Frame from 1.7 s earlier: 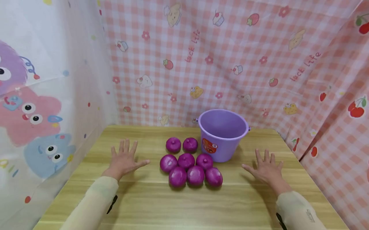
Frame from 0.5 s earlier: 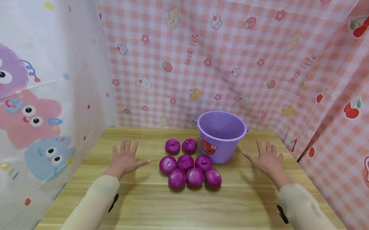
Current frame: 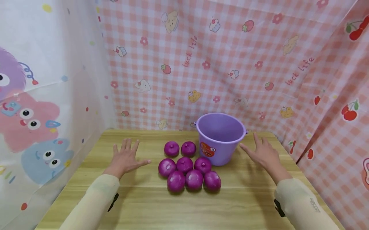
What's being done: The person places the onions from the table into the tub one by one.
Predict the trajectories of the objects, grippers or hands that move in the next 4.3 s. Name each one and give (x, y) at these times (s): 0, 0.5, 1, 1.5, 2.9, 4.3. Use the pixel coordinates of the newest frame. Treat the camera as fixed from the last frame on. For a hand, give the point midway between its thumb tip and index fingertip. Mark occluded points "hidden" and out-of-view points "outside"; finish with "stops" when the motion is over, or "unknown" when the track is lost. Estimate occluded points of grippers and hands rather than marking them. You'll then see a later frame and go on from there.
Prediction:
left hand: (145, 148) (148, 148) (153, 148) (159, 150) (165, 162) (163, 159)
right hand: (245, 137) (240, 133) (236, 133) (233, 133) (235, 133) (236, 133)

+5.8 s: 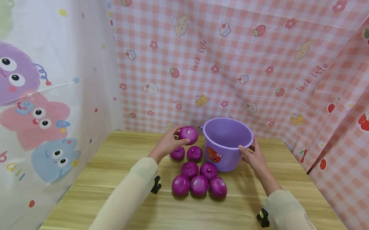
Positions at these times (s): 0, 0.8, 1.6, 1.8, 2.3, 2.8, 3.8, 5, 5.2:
purple onion: (188, 135) (212, 125) hidden hidden hidden hidden hidden hidden hidden
left hand: (186, 132) (209, 122) (217, 123) (214, 122) (201, 122) (191, 126) (175, 140) (177, 148) (177, 148)

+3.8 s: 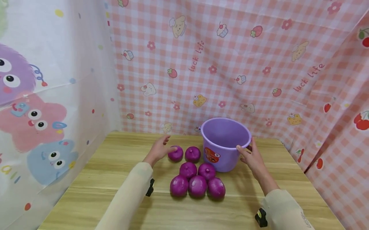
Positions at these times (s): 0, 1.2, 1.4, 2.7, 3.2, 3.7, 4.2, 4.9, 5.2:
purple onion: (175, 153) (176, 152) (177, 152) (170, 151) (169, 148) (170, 144) (172, 140) (176, 135) (180, 131)
left hand: (173, 140) (175, 148) (175, 149) (170, 148) (169, 144) (170, 139) (172, 136) (176, 130) (180, 127)

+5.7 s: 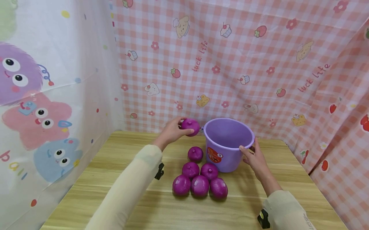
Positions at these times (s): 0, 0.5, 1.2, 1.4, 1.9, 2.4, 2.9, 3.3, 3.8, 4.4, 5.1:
purple onion: (190, 128) (202, 124) (218, 129) (221, 130) (222, 138) (223, 145) stops
left hand: (190, 124) (200, 121) (216, 125) (219, 126) (221, 126) (213, 124) (195, 127) (184, 135) (177, 141) (174, 152) (176, 164)

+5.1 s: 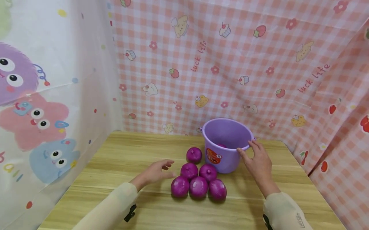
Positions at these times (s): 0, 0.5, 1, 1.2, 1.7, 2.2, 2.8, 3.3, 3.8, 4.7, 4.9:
purple onion: (180, 187) (180, 187) (180, 187) (180, 187) (180, 187) (180, 187) (178, 184) (178, 179) (179, 172) (189, 149) (193, 144)
left hand: (175, 165) (174, 174) (175, 179) (176, 180) (178, 181) (179, 181) (178, 180) (178, 175) (179, 168) (189, 147) (194, 143)

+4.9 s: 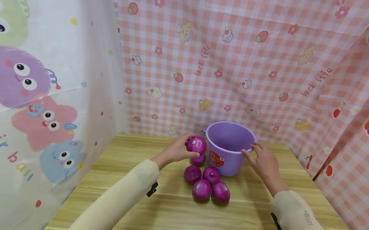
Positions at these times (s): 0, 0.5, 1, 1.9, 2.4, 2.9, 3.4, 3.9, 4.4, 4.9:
purple onion: (197, 146) (210, 138) (215, 133) (226, 131) (227, 140) (228, 148) stops
left hand: (197, 145) (209, 136) (214, 131) (224, 130) (224, 130) (219, 127) (210, 123) (199, 124) (188, 137) (185, 153)

